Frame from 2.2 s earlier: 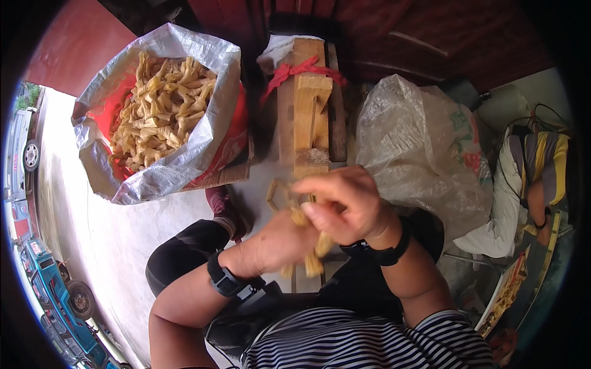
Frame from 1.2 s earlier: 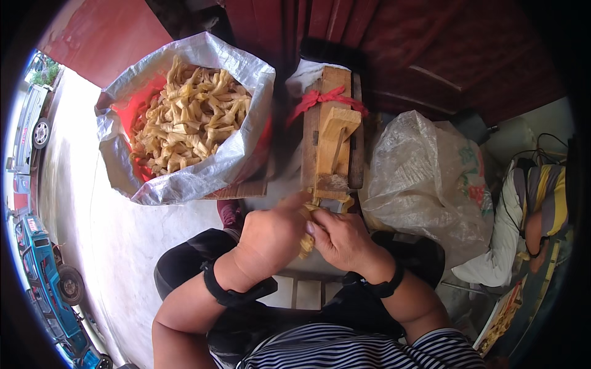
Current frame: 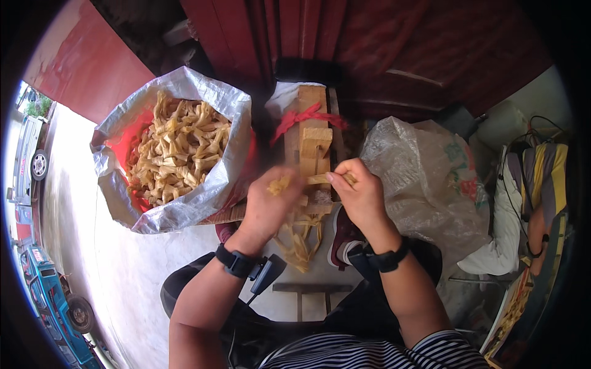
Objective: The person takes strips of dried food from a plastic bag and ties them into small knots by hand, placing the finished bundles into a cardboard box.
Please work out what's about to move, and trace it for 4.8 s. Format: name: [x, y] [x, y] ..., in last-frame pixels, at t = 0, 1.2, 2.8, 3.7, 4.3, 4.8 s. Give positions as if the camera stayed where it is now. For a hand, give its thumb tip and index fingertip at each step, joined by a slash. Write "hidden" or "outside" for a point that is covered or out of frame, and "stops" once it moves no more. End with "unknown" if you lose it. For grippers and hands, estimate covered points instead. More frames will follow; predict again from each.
yellow dried tofu skin strip: [317, 180] [323, 251] [285, 249] [313, 194] [300, 254] [309, 250]
left hand: [298, 185]/[295, 182] [311, 266]/[314, 251] [264, 223]/[279, 228] [299, 194]/[296, 192] [309, 239]/[310, 239] [293, 258]/[304, 241]
right hand: [329, 178]/[337, 178] [319, 246]/[316, 238] [311, 246]/[306, 277] [328, 191]/[337, 191] [308, 230]/[304, 218] [310, 254]/[296, 249]

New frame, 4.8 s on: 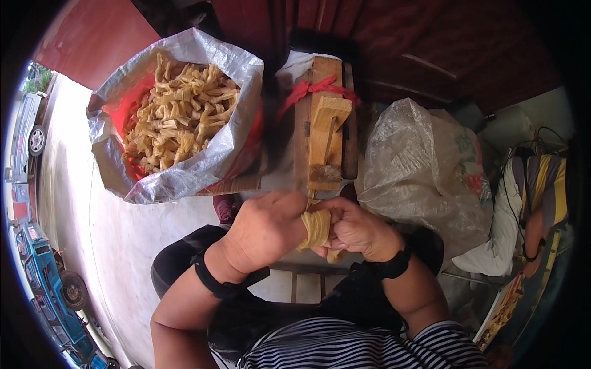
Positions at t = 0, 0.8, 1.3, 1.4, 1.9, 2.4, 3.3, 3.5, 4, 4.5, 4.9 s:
yellow dried tofu skin strip: [316, 228] [304, 220] [296, 214] [292, 212] [321, 162] [306, 232] [308, 206] [305, 212] [289, 220] [287, 205] [292, 204]
left hand: [298, 235]/[312, 218] [305, 218]/[306, 212] [296, 204]/[289, 197] [311, 219]/[303, 210] [304, 157]/[296, 155] [319, 214]/[321, 222] [305, 213]/[309, 192] [294, 222]/[303, 208] [279, 198]/[282, 196] [313, 224]/[311, 204] [296, 203]/[294, 194]
right hand: [317, 232]/[302, 226] [309, 214]/[308, 221] [318, 210]/[312, 234] [313, 212]/[312, 231] [336, 154]/[347, 153] [324, 211]/[315, 199] [323, 194]/[312, 194] [310, 217]/[311, 209] [330, 211]/[317, 247] [318, 201]/[312, 227] [334, 198]/[335, 224]

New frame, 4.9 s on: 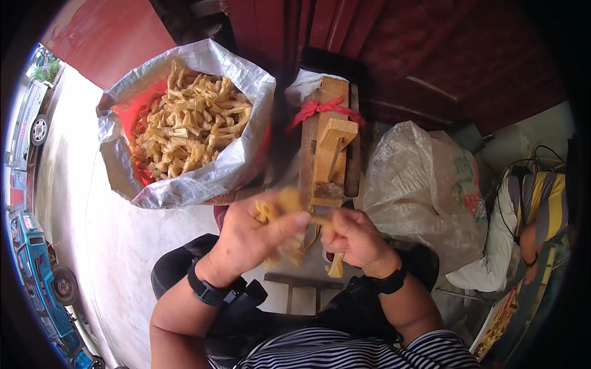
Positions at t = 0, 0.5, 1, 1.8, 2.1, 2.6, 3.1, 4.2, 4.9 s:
yellow dried tofu skin strip: [297, 219] [357, 206] [326, 273] [307, 230] [307, 237] [293, 243] [287, 222] [292, 211] hidden
long yellow dried tofu skin strip: hidden [307, 221] [307, 221] hidden hidden hidden hidden hidden [295, 227]
left hand: [303, 217]/[300, 209] [329, 235]/[328, 238] [337, 271]/[335, 272] [301, 235]/[313, 213] [296, 242]/[302, 230] [295, 228]/[298, 225] [307, 217]/[303, 207] [306, 184]/[302, 181] [224, 171]/[224, 145]
right hand: [337, 214]/[337, 239] [405, 162]/[414, 149] [329, 251]/[345, 248] [326, 223]/[314, 218] [307, 235]/[313, 232] [331, 231]/[314, 250] [326, 216]/[321, 223] [317, 213]/[308, 197] [297, 246]/[301, 241]

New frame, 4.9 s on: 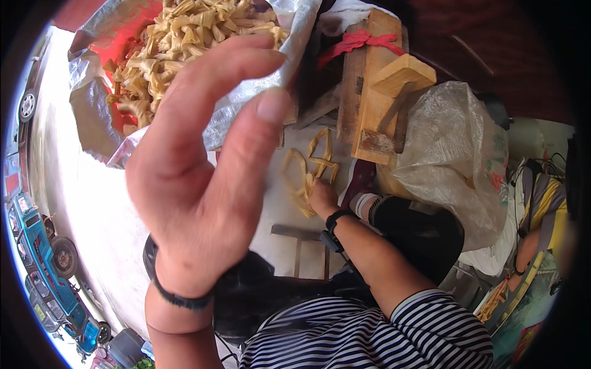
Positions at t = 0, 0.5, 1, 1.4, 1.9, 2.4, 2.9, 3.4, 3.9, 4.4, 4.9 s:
long yellow dried tofu skin strip: [309, 173] [324, 175] [344, 230] [428, 257] [383, 209] [377, 252] [371, 207] [361, 189] [374, 198] [384, 155] [363, 186]
bunch of yellow tofu skin knots: hidden hidden hidden hidden hidden hidden hidden hidden hidden [333, 137] [331, 162]
left hand: [269, 101]/[269, 55] [331, 110]/[339, 90] [380, 197]/[369, 153] [387, 213]/[394, 153] [374, 159]/[387, 163] [403, 288]/[398, 275] [385, 200]/[401, 178] [361, 205]/[364, 195] [368, 166]/[367, 156] [374, 140]/[365, 136] [364, 153]/[369, 154]
right hand: [310, 195]/[314, 189] [304, 180]/[306, 182] [357, 219]/[346, 196] [470, 244]/[454, 241] [394, 209]/[404, 193] [392, 200]/[390, 206] [379, 184]/[373, 182] [363, 194]/[365, 191] [408, 188]/[399, 232] [406, 148]/[403, 153] [383, 169]/[392, 162]

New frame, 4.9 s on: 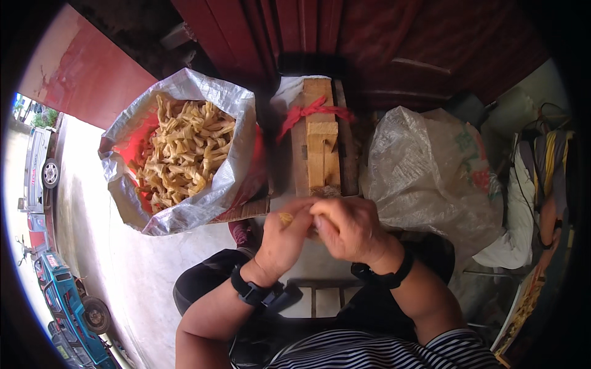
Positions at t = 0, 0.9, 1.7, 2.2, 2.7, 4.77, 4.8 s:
long yellow dried tofu skin strip: [312, 231] [313, 233] [320, 242] [341, 208] [347, 267] [310, 245] [311, 246]
bunch of yellow tofu skin knots: [285, 219] [300, 244] [280, 224] [279, 170] [322, 296] [248, 252] [247, 253]
left hand: [309, 206]/[317, 204] [312, 235]/[317, 221] [308, 232]/[306, 226] [300, 165]/[297, 174] [346, 279]/[346, 292] [271, 232]/[274, 228] [271, 231]/[274, 228]
right hand: [318, 214]/[320, 208] [326, 217]/[321, 216] [321, 221]/[320, 248] [339, 166]/[352, 164] [338, 217]/[336, 217] [327, 231]/[310, 242] [328, 232]/[311, 242]

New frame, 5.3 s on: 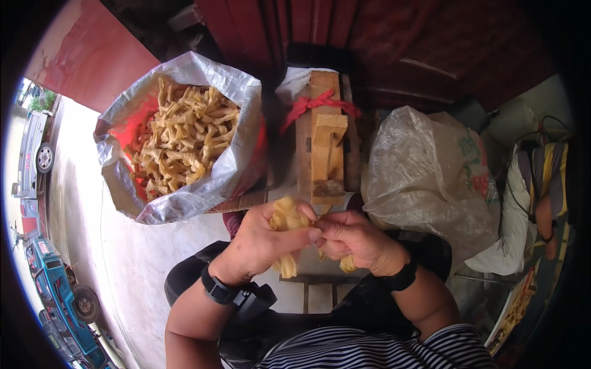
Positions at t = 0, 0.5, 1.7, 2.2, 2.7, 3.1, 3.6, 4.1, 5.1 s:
long yellow dried tofu skin strip: [319, 235] [345, 208] [313, 229] [319, 236] [324, 250] [329, 172] [324, 203] [334, 254] [318, 245]
bunch of yellow tofu skin knots: [284, 226] [289, 174] [298, 240] [275, 250] [277, 226] [295, 173] hidden hidden hidden
left hand: [316, 234]/[310, 214] [307, 166]/[301, 171] [309, 234]/[312, 216] [303, 233]/[307, 229] [308, 225]/[302, 218] [314, 168]/[307, 165] [212, 141]/[183, 118] [338, 311]/[361, 284] [304, 232]/[309, 226]
right hand: [321, 221]/[320, 242] [342, 164]/[356, 162] [326, 212]/[318, 211] [323, 222]/[321, 248] [323, 222]/[325, 241] [342, 165]/[351, 164] [318, 205]/[331, 203] [346, 206]/[344, 210] [316, 222]/[315, 240]

